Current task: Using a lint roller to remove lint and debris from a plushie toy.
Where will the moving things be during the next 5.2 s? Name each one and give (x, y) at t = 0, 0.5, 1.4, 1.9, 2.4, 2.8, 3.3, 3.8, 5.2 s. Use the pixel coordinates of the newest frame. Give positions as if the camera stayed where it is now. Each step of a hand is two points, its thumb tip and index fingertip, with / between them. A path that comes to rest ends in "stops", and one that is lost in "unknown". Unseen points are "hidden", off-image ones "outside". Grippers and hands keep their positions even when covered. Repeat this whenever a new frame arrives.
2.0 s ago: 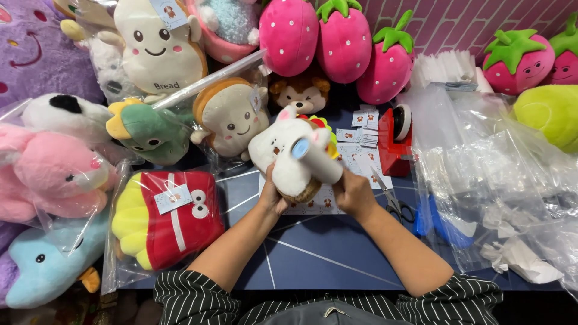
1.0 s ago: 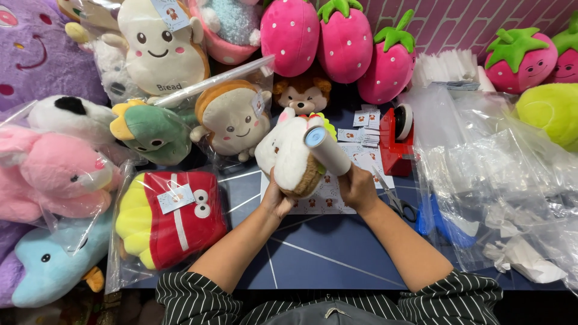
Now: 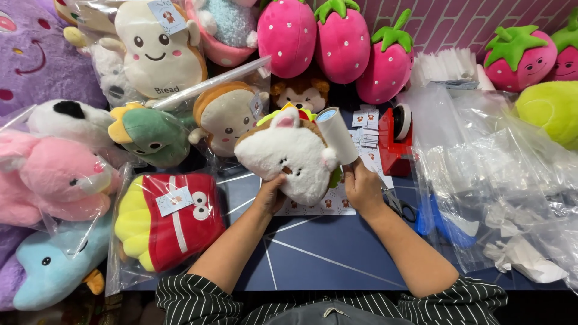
white cat-face sandwich plushie: (289, 156) (289, 153) (290, 156) (303, 170) (298, 163) (292, 162) (300, 159) (288, 152) (302, 168)
white lint roller with blue handle: (337, 136) (354, 128) (349, 135) (321, 125) (345, 135) (336, 145) (362, 123) (313, 174) (333, 141)
left hand: (289, 176)/(285, 159) (289, 174)/(282, 158) (292, 175)/(285, 158) (298, 180)/(290, 161) (296, 179)/(289, 159) (296, 176)/(287, 157) (296, 174)/(281, 155) (294, 173)/(265, 150) (298, 176)/(297, 172)
right hand: (348, 165)/(348, 166) (359, 156)/(352, 167) (340, 172)/(343, 162) (345, 161)/(334, 161) (359, 161)/(357, 162) (351, 170)/(350, 173) (368, 152)/(359, 156) (332, 181)/(337, 183) (350, 165)/(349, 165)

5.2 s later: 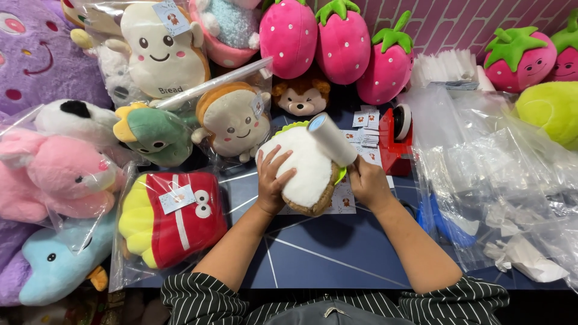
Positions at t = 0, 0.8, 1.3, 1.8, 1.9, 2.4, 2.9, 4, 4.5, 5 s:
white cat-face sandwich plushie: (303, 167) (296, 167) (284, 151) (281, 145) (282, 147) (278, 147) (281, 149) (285, 151) (288, 155) (282, 151)
white lint roller with blue handle: (333, 141) (335, 144) (348, 127) (301, 172) (324, 151) (332, 145) (336, 134) (321, 150) (335, 138) (333, 141)
left hand: (299, 175)/(298, 172) (296, 182)/(275, 164) (282, 165)/(278, 150) (278, 160)/(283, 154) (275, 158)/(284, 154) (270, 155)/(283, 153) (275, 163)/(283, 155) (282, 164)/(285, 156) (277, 161)/(292, 157) (274, 160)/(286, 153)
right hand: (350, 165)/(350, 165) (350, 167)/(352, 167) (357, 153)/(356, 162) (321, 186)/(327, 185) (338, 173)/(337, 176) (343, 172)/(335, 173) (349, 161)/(347, 160) (335, 171)/(335, 171) (346, 164)/(343, 164) (339, 170)/(331, 178)

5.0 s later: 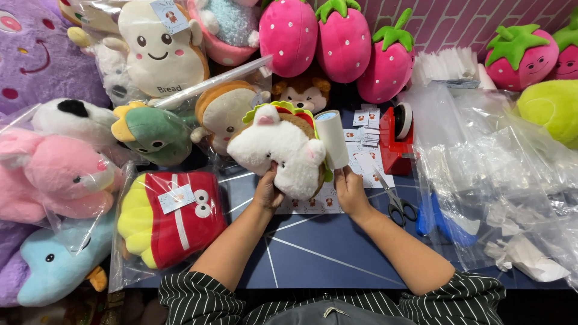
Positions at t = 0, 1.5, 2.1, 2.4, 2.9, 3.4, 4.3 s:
white cat-face sandwich plushie: (281, 150) (318, 144) (306, 141) (307, 139) (308, 137) (310, 137) (317, 153)
white lint roller with blue handle: (332, 140) (390, 111) (340, 136) (316, 156) (301, 172) (303, 169) (359, 119)
left hand: (273, 159)/(286, 152) (263, 151)/(274, 142) (300, 178)/(297, 164) (294, 183)/(292, 167) (302, 184)/(294, 158) (302, 184)/(278, 144) (298, 189)/(289, 150)
right hand: (338, 169)/(330, 177) (359, 159)/(369, 140) (348, 162)/(346, 164) (338, 179)/(334, 173) (324, 183)/(326, 182) (325, 183)/(328, 181) (368, 151)/(366, 151)

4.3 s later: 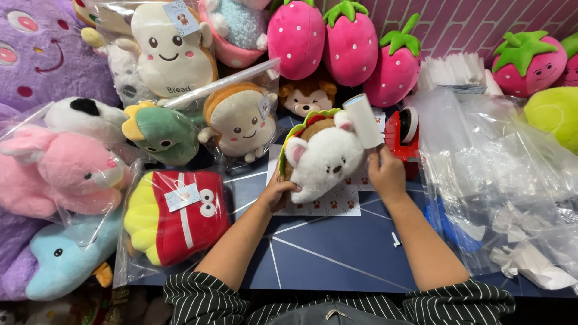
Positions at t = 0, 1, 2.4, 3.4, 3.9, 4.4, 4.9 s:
white cat-face sandwich plushie: (322, 155) (303, 138) (305, 147) (325, 166) (289, 153) stops
white lint roller with blue handle: (364, 122) (307, 168) (329, 152) (368, 120) (341, 140) (326, 158) (335, 156)
left hand: (302, 191)/(293, 152) (278, 158)/(295, 157) (277, 157)/(304, 159) (286, 169)/(302, 169) (276, 158)/(295, 158) (281, 158)/(297, 160) (284, 155)/(298, 155)
right hand: (372, 154)/(370, 154) (327, 186)/(328, 182) (340, 169)/(343, 169) (364, 153)/(360, 149) (328, 176)/(335, 162) (345, 172)/(347, 178) (349, 174)/(353, 179)

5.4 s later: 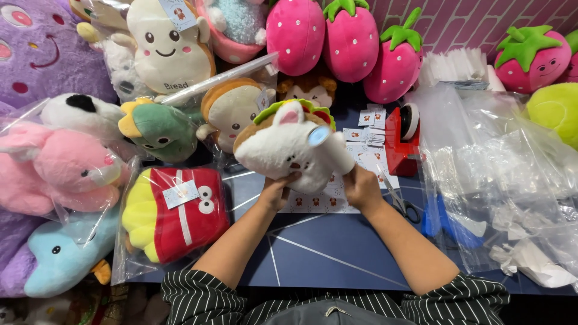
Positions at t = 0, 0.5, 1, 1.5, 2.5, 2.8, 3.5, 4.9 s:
white cat-face sandwich plushie: (287, 146) (291, 150) (297, 151) (303, 157) (310, 171) (302, 163) (306, 172) (295, 147)
white lint roller with blue handle: (332, 151) (328, 160) (322, 164) (333, 152) (342, 137) (322, 163) (345, 132) (308, 169)
left hand: (301, 173)/(288, 156) (306, 177)/(291, 156) (304, 176)/(283, 148) (298, 173)/(280, 150) (305, 177)/(309, 176) (291, 169)/(290, 161) (295, 177)/(280, 160) (307, 178)/(284, 153)
right hand: (344, 170)/(345, 173) (345, 172)/(348, 178) (339, 177)/(340, 181) (348, 171)/(349, 178) (364, 163)/(361, 158) (350, 179)/(346, 178) (358, 159)/(356, 165) (331, 183)/(334, 185)

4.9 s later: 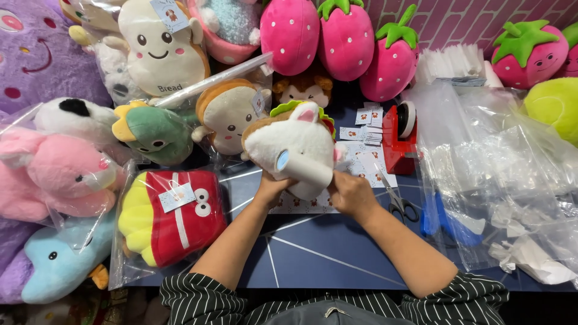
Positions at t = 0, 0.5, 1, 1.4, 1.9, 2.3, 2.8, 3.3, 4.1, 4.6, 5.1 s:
white cat-face sandwich plushie: (292, 147) (299, 152) (309, 167) (299, 158) (290, 152) (292, 146) (293, 149) (318, 156) (301, 144) (305, 147) (305, 147)
white lint roller with blue handle: (305, 169) (306, 168) (338, 133) (314, 156) (322, 145) (300, 179) (345, 129) (388, 111) (337, 139) (338, 139) (328, 144)
left hand: (304, 178)/(281, 153) (314, 185)/(283, 151) (304, 190)/(294, 152) (309, 188)/(297, 159) (305, 159)/(279, 150) (316, 185)/(280, 150) (310, 198)/(303, 172) (301, 173)/(295, 156) (288, 166)/(284, 150) (303, 181)/(290, 152) (295, 179)/(282, 149)
right hand: (328, 182)/(331, 184) (328, 183)/(333, 184) (351, 161)/(350, 157) (341, 179)/(339, 176) (336, 172)/(336, 173) (319, 189)/(324, 190) (341, 159)/(334, 161) (358, 153)/(367, 143) (354, 162)/(354, 167) (351, 164)/(353, 165) (341, 168)/(345, 171)

